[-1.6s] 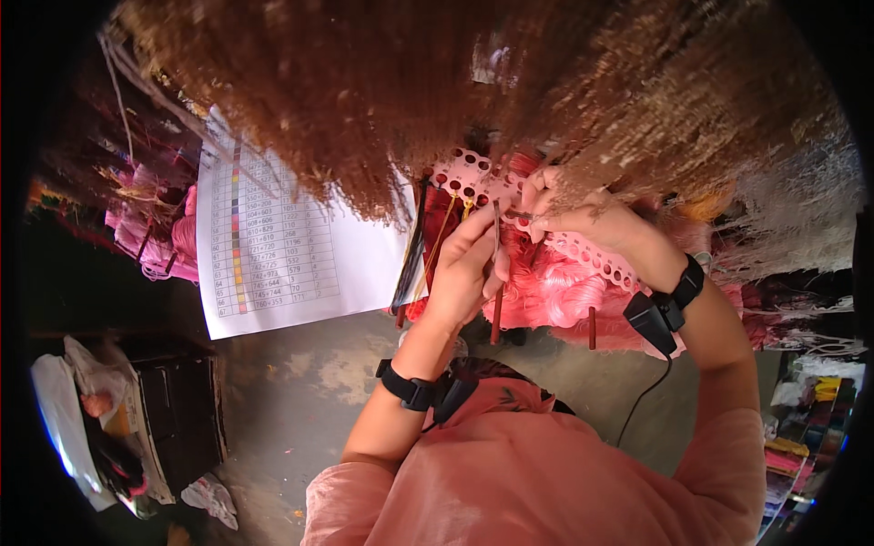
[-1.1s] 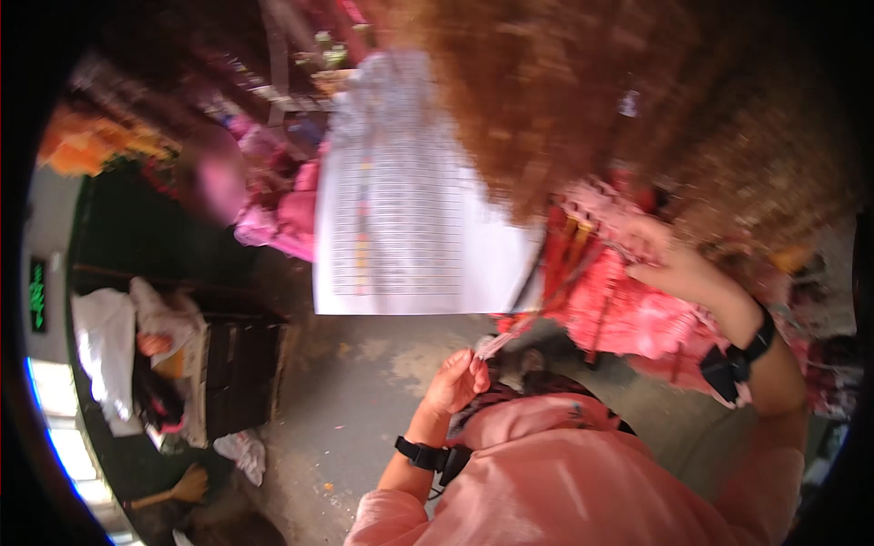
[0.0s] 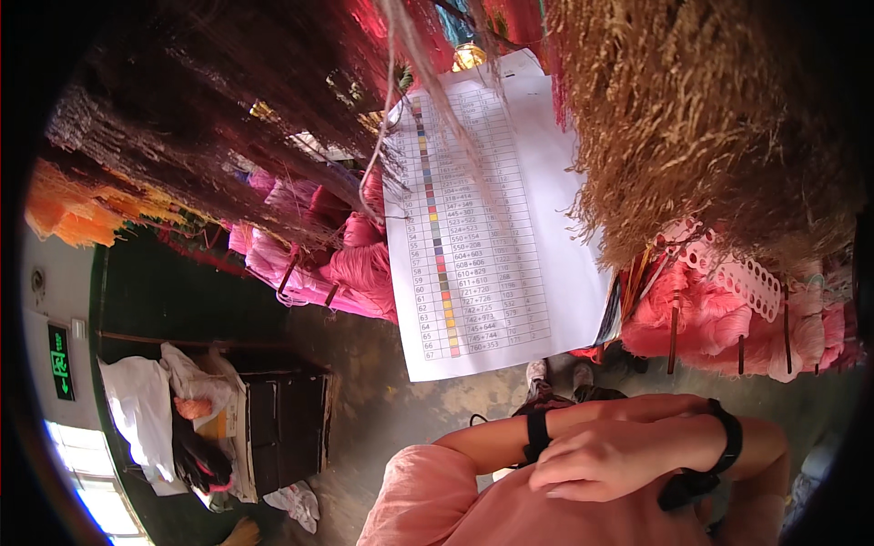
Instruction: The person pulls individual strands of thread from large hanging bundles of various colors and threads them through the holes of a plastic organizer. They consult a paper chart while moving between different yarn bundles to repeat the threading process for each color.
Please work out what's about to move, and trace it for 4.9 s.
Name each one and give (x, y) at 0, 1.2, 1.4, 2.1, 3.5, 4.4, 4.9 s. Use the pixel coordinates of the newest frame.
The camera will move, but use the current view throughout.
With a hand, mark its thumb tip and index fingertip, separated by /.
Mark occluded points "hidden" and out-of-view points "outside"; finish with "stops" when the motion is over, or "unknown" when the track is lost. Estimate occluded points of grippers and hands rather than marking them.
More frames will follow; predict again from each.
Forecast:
left hand: (564, 447)/(551, 447) (633, 425)/(653, 414) (609, 436)/(628, 422) outside unknown
right hand: (562, 492)/(554, 485) (548, 498)/(541, 488) (535, 476)/(526, 471) (785, 503)/(788, 485) unknown

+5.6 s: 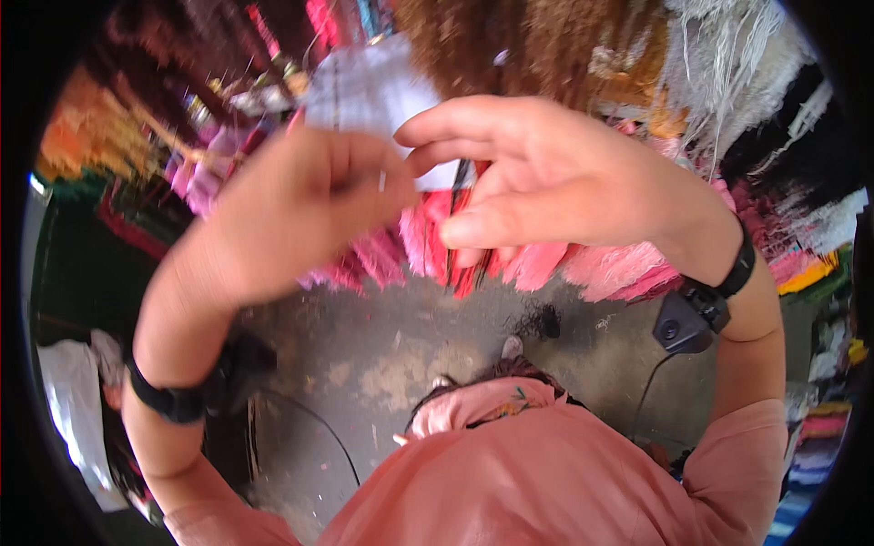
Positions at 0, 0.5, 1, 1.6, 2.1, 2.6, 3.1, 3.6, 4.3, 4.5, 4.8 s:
paper color chart: (376, 96) (376, 96) (376, 96) (376, 96) (376, 96) (376, 96) (376, 96) (376, 96) (376, 96) (370, 113) (376, 130)
pink plastic thread organizer: (550, 145) (550, 145) (550, 145) (550, 145) (553, 150) (539, 147) (533, 149) (542, 155) (553, 158) (553, 155) (573, 177)
tan thread strand: hidden (310, 199) (402, 209) (497, 236) (515, 172) (516, 162) (547, 172) (491, 228) (491, 215) hidden hidden
left hand: (404, 207)/(399, 217) (225, 232)/(232, 240) (346, 228)/(352, 227) (488, 228)/(488, 224) (511, 166)/(518, 157) (519, 152)/(522, 154) (529, 164)/(542, 159) (461, 251)/(468, 265) (289, 223)/(294, 217) (302, 120)/(310, 122) (334, 108)/(335, 102)
right hand: (469, 203)/(434, 170) (358, 235)/(364, 238) (420, 249)/(419, 248) (515, 233)/(509, 213) (540, 134)/(539, 131) (528, 143)/(529, 141) (560, 163)/(562, 164) (559, 180)/(550, 165) (569, 179)/(558, 137) (567, 178)/(559, 135) (588, 207)/(590, 154)

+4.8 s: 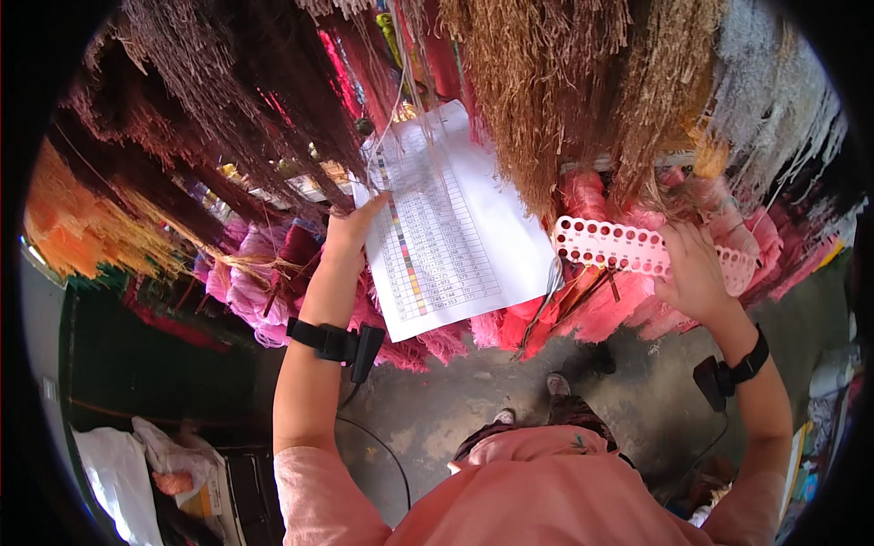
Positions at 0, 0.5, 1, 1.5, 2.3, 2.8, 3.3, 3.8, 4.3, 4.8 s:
paper color chart: (448, 229) (487, 276) (719, 349) (772, 433) (849, 350) hidden hidden hidden hidden hidden
pink plastic thread organizer: (649, 251) (688, 375) (723, 443) (742, 486) (816, 412) hidden hidden hidden hidden hidden
left hand: (385, 200)/(384, 191) (407, 275)/(414, 247) (645, 375)/(637, 338) (755, 421)/(760, 400) (850, 329)/(849, 328) unknown
right hand: (666, 280)/(665, 228) (680, 402)/(709, 361) (714, 453)/(728, 434) (737, 489)/(749, 480) (816, 413)/(822, 416) unknown

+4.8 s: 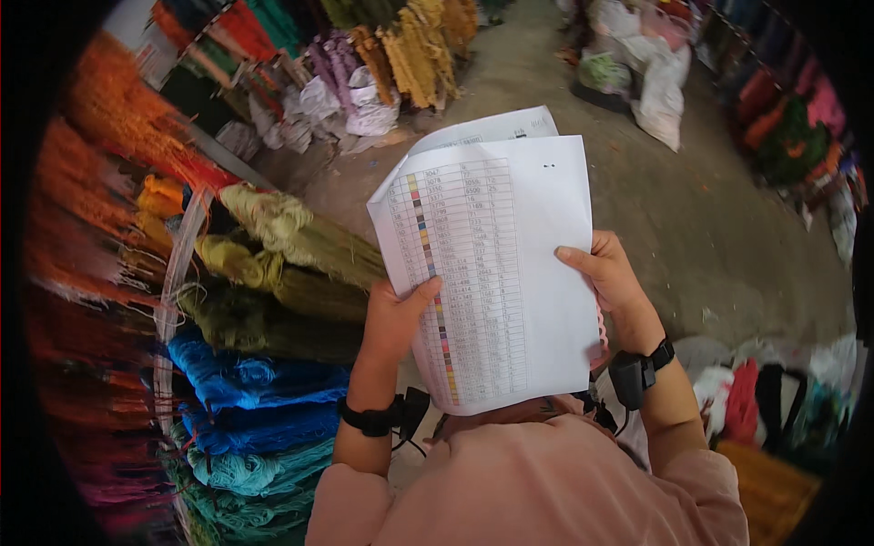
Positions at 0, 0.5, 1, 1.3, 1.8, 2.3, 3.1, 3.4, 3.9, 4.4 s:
paper color chart: (492, 270) (405, 141) (330, 159) (282, 151) (224, 178) (163, 243) (149, 259) (139, 244) (127, 250) (127, 250)
pink plastic thread organizer: (601, 334) (534, 167) (365, 143) (306, 142) (249, 145) (183, 165) (167, 200) (146, 197) stops
blue-gray thread bundle: hidden hidden (102, 169) (102, 169) (102, 169) (102, 169) (102, 169) (102, 169) (90, 194) (91, 190)
left hand: (436, 285)/(440, 273) (361, 140)/(361, 138) (305, 170)/(302, 173) (274, 159)/(275, 161) (221, 183)/(220, 184) (149, 253)/(150, 260) (138, 267)/(137, 269) (124, 251)/(124, 258) (88, 196)/(88, 193) (81, 200)/(81, 197)
right hand: (560, 254)/(549, 251) (465, 96)/(462, 110) (352, 116)/(356, 125) (288, 109)/(289, 127) (241, 133)/(238, 138) (173, 159)/(166, 164) (164, 192)/(156, 199) (134, 189)/(134, 192) (75, 182)/(69, 180) (84, 159)/(82, 159)

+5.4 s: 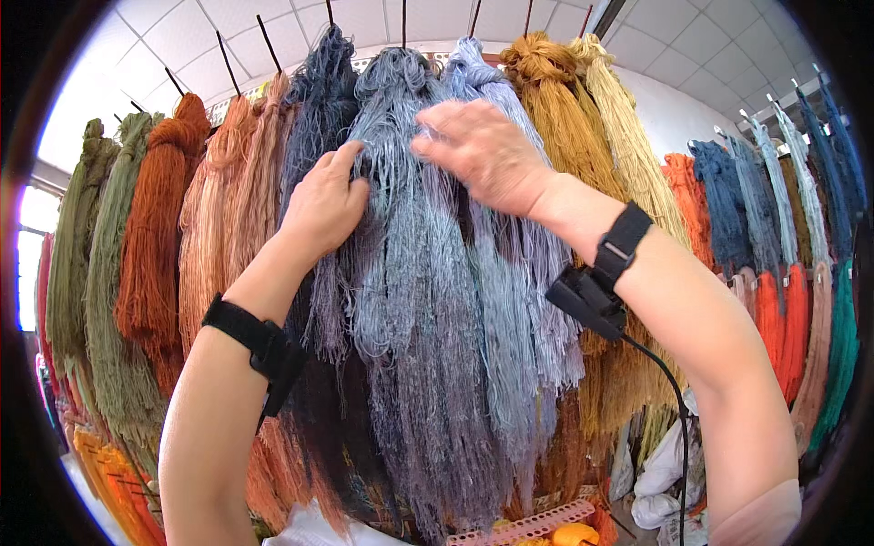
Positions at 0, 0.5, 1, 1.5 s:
blue-gray thread bundle: (410, 273) (413, 263) (397, 272) (373, 269)
left hand: (363, 185)/(355, 150) (371, 150)/(375, 149) (344, 152)/(360, 148) (351, 163)/(368, 160)
right hand: (465, 158)/(437, 142) (445, 169)/(450, 168) (442, 127)/(444, 126) (468, 133)/(458, 128)

